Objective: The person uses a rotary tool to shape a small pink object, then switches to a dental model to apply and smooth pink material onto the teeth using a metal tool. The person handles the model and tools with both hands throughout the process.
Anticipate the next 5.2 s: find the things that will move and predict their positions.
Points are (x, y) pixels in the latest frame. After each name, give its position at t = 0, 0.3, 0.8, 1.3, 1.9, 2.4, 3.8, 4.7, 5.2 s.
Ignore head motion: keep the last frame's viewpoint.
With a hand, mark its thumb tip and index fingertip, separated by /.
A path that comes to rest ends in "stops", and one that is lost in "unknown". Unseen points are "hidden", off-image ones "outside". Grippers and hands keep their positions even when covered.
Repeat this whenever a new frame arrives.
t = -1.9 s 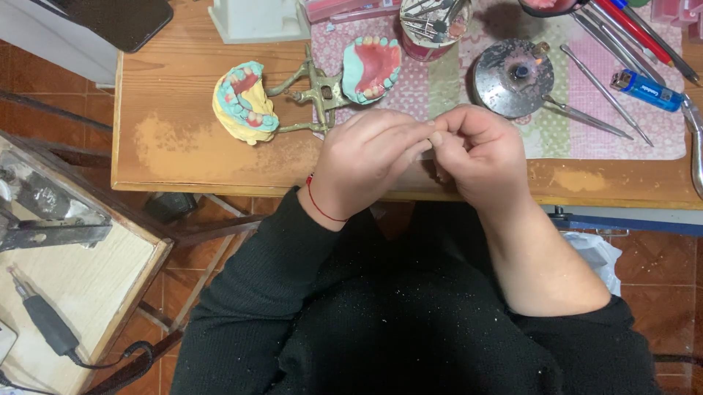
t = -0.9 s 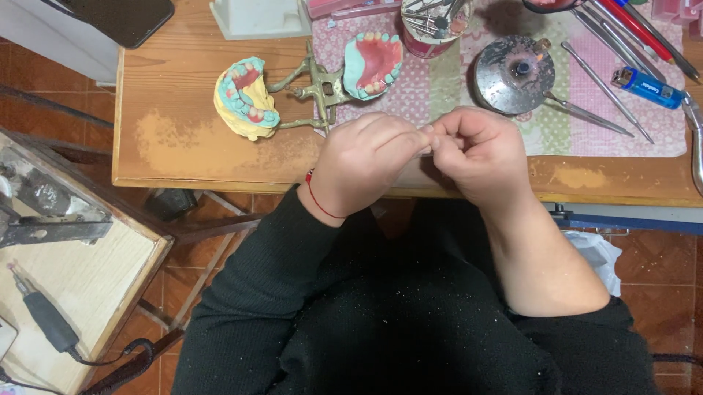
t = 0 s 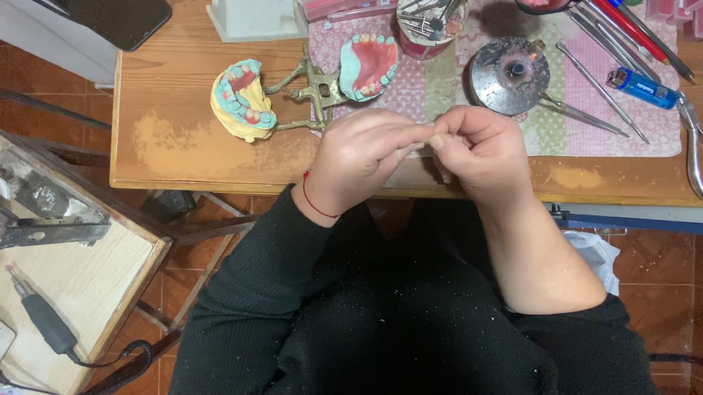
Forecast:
tiny denture tooth: (427, 139) (430, 142) hidden hidden hidden (424, 141) (342, 174) hidden hidden
left hand: (411, 140)/(428, 127) (418, 143)/(425, 130) (410, 152)/(415, 135) (410, 151)/(417, 134) (412, 147)/(418, 132) (421, 152)/(418, 131) (344, 175)/(337, 164) (356, 180)/(352, 174) (222, 238)/(219, 234)
right hand: (435, 138)/(432, 139) (461, 138)/(460, 148) outside outside outside (521, 84)/(547, 87) (343, 226)/(342, 155) (614, 219)/(633, 238) (398, 191)/(421, 183)

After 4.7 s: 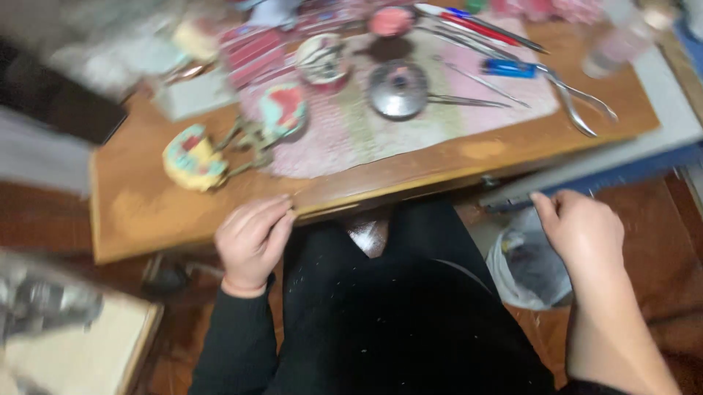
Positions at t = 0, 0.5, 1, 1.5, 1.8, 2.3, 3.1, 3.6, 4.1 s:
dark grey rotary handpiece with pink bur: outside outside outside (102, 379) (122, 308) (143, 309) (155, 313) (143, 316) (147, 314)
left hand: (291, 211)/(285, 206) (189, 293)/(187, 290) (113, 368)/(118, 367) (186, 365)/(179, 356) (81, 384)/(79, 383) outside (112, 340)/(107, 338) (178, 310)/(165, 303) (177, 309)/(164, 306)
right hand: (530, 198)/(554, 211) (341, 217)/(358, 205) (237, 346)/(226, 340) (142, 338)/(139, 352) (158, 278)/(165, 281) (177, 293)/(173, 288) (186, 287)/(179, 290) (185, 288)/(197, 290) (189, 289)/(198, 288)

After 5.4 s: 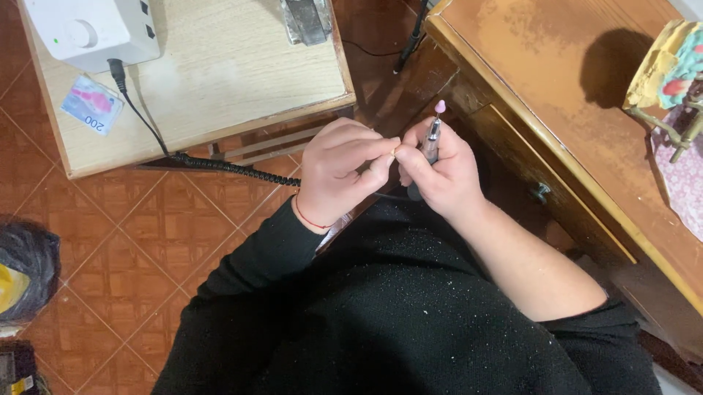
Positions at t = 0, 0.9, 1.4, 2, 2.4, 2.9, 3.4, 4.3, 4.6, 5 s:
dark grey rotary handpiece with pink bur: (427, 154) (417, 161) (417, 162) (416, 162) (415, 163) (419, 162) stops
tiny denture tooth: (393, 151) (398, 155) (401, 155) (399, 156) (398, 157) (409, 158) (409, 155) (403, 156) (408, 158) (409, 159)
left hand: (390, 153)/(394, 143) (395, 159)/(395, 147) (398, 162)/(401, 148) (396, 160)/(397, 149) (395, 161)/(395, 151) (407, 162)/(409, 152) (406, 159)/(410, 150) (398, 163)/(400, 151) (401, 163)/(407, 150) (402, 161)/(407, 151)
right hand: (401, 149)/(409, 153) (389, 165)/(406, 165) (392, 164)/(409, 166) (390, 163)/(409, 168) (391, 165)/(408, 169) (400, 159)/(384, 156) (397, 156)/(385, 155) (394, 161)/(409, 168) (395, 159)/(399, 163) (395, 160)/(404, 165)

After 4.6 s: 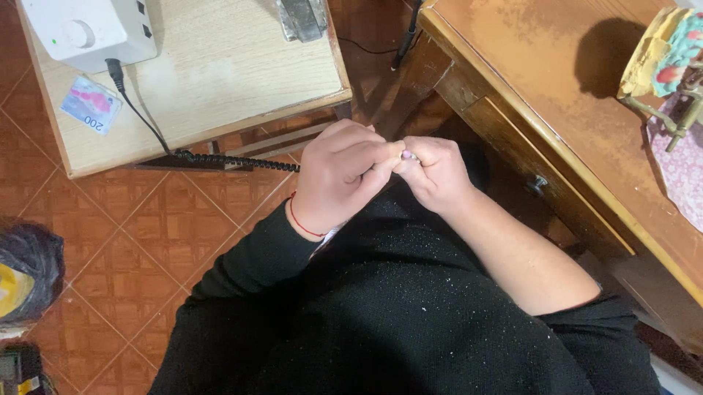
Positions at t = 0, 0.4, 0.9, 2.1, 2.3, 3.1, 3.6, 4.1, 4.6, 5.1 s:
right hand: (389, 158)/(394, 162) (389, 160)/(399, 164) (387, 160)/(405, 167) (389, 159)/(413, 164) (393, 160)/(404, 164) (392, 163)/(406, 167) (394, 164)/(392, 167) (394, 167)/(399, 169) (391, 167)/(417, 166) (391, 169)/(417, 166)

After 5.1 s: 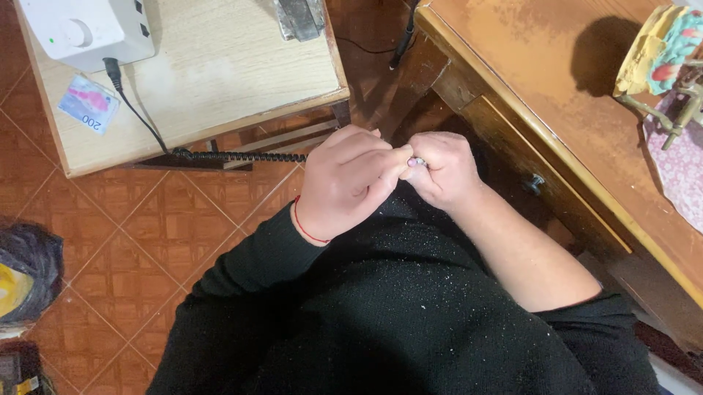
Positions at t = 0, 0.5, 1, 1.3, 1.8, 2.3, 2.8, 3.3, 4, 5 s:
dark grey rotary handpiece with pink bur: (423, 162) (423, 161) (424, 165) (434, 158) (427, 162) (422, 155) (415, 138) (400, 145) (198, 73) (205, 55)
tiny denture tooth: (408, 163) (409, 163) (412, 165) (395, 147) (396, 149) hidden hidden hidden hidden hidden
left hand: (398, 169)/(407, 152) (397, 169)/(408, 150) (399, 171)/(410, 152) (389, 157)/(395, 135) (393, 159)/(395, 144) (333, 126)/(326, 129) (164, 52)/(160, 46) (286, 128)/(278, 134) (232, 110)/(224, 114) (616, 220)/(602, 211)
right hand: (394, 167)/(420, 164) (393, 165)/(424, 163) (396, 167)/(420, 165) (406, 155)/(405, 155) (402, 147)/(402, 154) (402, 144)/(408, 135) (382, 142)/(401, 141) (359, 124)/(373, 115) (315, 212)/(332, 119) outside

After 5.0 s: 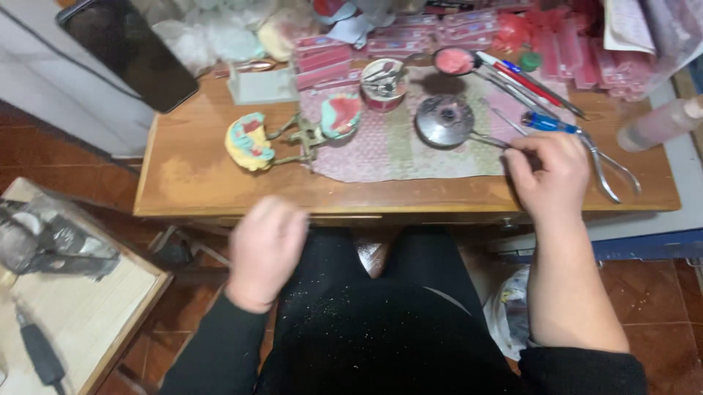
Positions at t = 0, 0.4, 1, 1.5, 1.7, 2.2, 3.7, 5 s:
metal wax spatula: (500, 144) (509, 146) (516, 135) (519, 125) (517, 124) (541, 102) (531, 97) (442, 135)
dental models on brass articulator: (294, 134) (294, 134) (294, 134) (306, 130) (305, 132) (304, 136) (307, 134) (309, 143)
left hand: (301, 213)/(292, 215) (400, 157)/(401, 155) (325, 157)/(301, 168) (295, 163)/(227, 91) (293, 168)/(229, 91) (294, 171)/(233, 99) (295, 171)/(240, 103) (290, 169)/(234, 105)
right hand: (510, 148)/(520, 150) (516, 151)/(517, 151) (498, 135)/(494, 130) (535, 115)/(510, 118) (534, 117)/(511, 119) (558, 95)/(536, 98) (554, 94)/(530, 101) (462, 130)/(442, 133)

